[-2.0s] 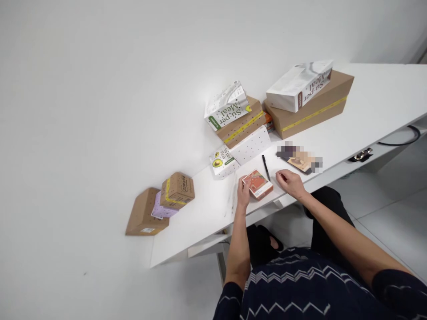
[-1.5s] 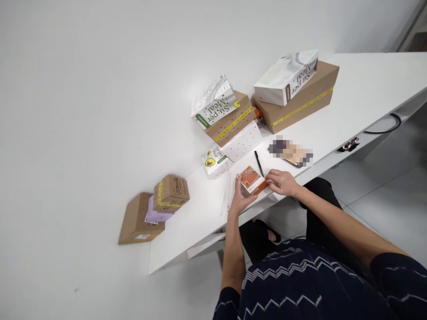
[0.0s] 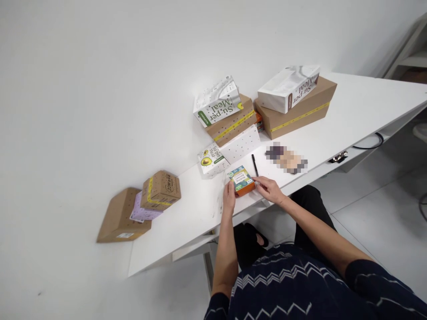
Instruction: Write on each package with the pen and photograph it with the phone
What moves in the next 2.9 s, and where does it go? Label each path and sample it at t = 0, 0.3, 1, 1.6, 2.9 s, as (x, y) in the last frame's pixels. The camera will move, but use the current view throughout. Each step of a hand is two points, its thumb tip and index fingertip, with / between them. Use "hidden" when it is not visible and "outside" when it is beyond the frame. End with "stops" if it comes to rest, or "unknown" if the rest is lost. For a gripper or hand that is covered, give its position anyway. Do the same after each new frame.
black pen: (255, 165) (255, 165) (255, 167) (273, 151) (251, 165)
right hand: (257, 185)/(250, 178) (253, 186)/(246, 174) (254, 168)/(259, 167) (259, 157)/(262, 158) (242, 170)/(244, 172)

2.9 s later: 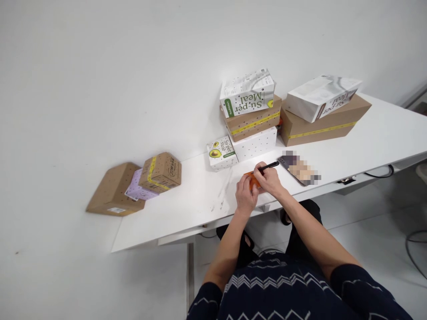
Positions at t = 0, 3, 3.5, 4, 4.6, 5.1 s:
small orange box: (254, 181) hidden hidden hidden (198, 180) (181, 163)
smartphone with patterned case: (299, 169) (261, 195) (263, 195) (279, 187) (299, 165) (302, 168)
right hand: (256, 170)/(256, 173) (268, 184)/(247, 186) (269, 184)/(250, 183) (286, 177)/(266, 177) (289, 168)/(298, 159) (270, 183)/(267, 176)

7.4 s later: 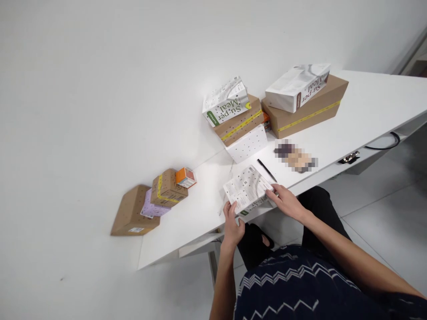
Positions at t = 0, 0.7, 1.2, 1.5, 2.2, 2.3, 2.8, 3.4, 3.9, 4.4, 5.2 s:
black pen: (267, 171) (267, 171) (266, 169) (271, 165) (285, 152) (275, 149) (270, 153) (268, 153) (267, 153) (280, 152) (265, 168)
white Super Meal avocado box: (248, 190) (243, 182) (243, 188) (244, 185) (260, 178) (259, 177) (258, 177) (257, 176) (256, 174) (257, 175) (253, 180)
left hand: (239, 218)/(235, 202) (237, 201)/(229, 190) (233, 204)/(216, 191) (239, 198)/(222, 184) (285, 197)/(282, 183) (275, 189)/(275, 182) (265, 179)/(263, 170) (266, 177)/(261, 168) (266, 177)/(261, 168) (266, 177)/(262, 169) (259, 181)/(256, 173)
right hand: (268, 190)/(268, 190) (265, 187)/(262, 177) (269, 175)/(271, 173) (275, 174)/(276, 173) (268, 155)/(271, 158) (260, 155)/(262, 157) (259, 156)/(259, 159) (259, 156)/(261, 161) (258, 156)/(260, 161) (269, 148)/(268, 151) (283, 161)/(294, 148)

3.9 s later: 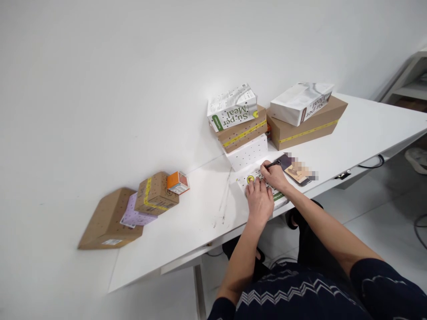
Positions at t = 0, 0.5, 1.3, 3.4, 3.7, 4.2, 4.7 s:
black pen: (272, 164) (286, 164) (267, 180) stops
smartphone with patterned case: (296, 170) (296, 170) (292, 168) (256, 191) (256, 192) (258, 191) (280, 177)
white Super Meal avocado box: (261, 186) (262, 187) (258, 192) (261, 177) (261, 177) hidden hidden
left hand: (269, 188)/(263, 179) (269, 189)/(264, 180) (261, 192)/(257, 183) (251, 190)/(246, 182) (252, 193)/(243, 183) unknown
right hand: (261, 166)/(263, 172) (274, 159)/(271, 161) (284, 173)/(294, 160) (261, 180)/(242, 182) (261, 179)/(242, 182) (263, 178)/(243, 181) (285, 169)/(265, 169)

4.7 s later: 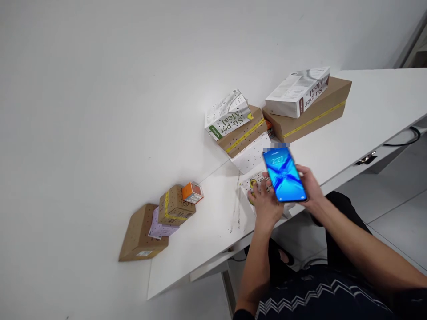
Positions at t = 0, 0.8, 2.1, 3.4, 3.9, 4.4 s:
smartphone with patterned case: (284, 174) (313, 166) stops
white Super Meal avocado box: hidden (250, 205) hidden (159, 202) stops
white Super Meal avocado box: (228, 115) (228, 115) (228, 115) (223, 114) (234, 189) (255, 202)
right hand: (289, 166)/(269, 168) (285, 182)/(285, 175) (268, 217)/(264, 217) (242, 97)/(243, 97) (265, 192)/(262, 177) (279, 201)/(276, 193)

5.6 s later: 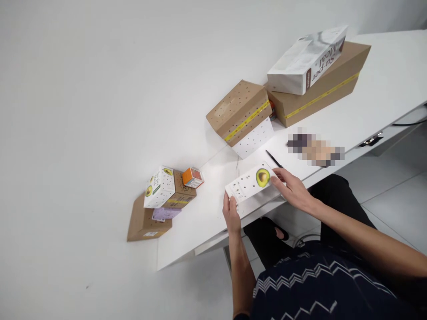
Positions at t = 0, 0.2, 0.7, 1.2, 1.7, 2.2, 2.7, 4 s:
black pen: (274, 160) (274, 160) (278, 164) (279, 159) (264, 155) (262, 156) (258, 159) (272, 167)
left hand: (232, 196)/(229, 187) (239, 202)/(229, 191) (245, 204)/(238, 199) (244, 202)/(243, 197) (262, 179)/(262, 173) stops
right hand: (272, 177)/(269, 172) (274, 179)/(270, 172) (286, 176)/(281, 170) (279, 158)/(273, 157) (253, 151)/(253, 156) (251, 159)/(253, 167) (249, 162)/(253, 168) (277, 163)/(267, 157)

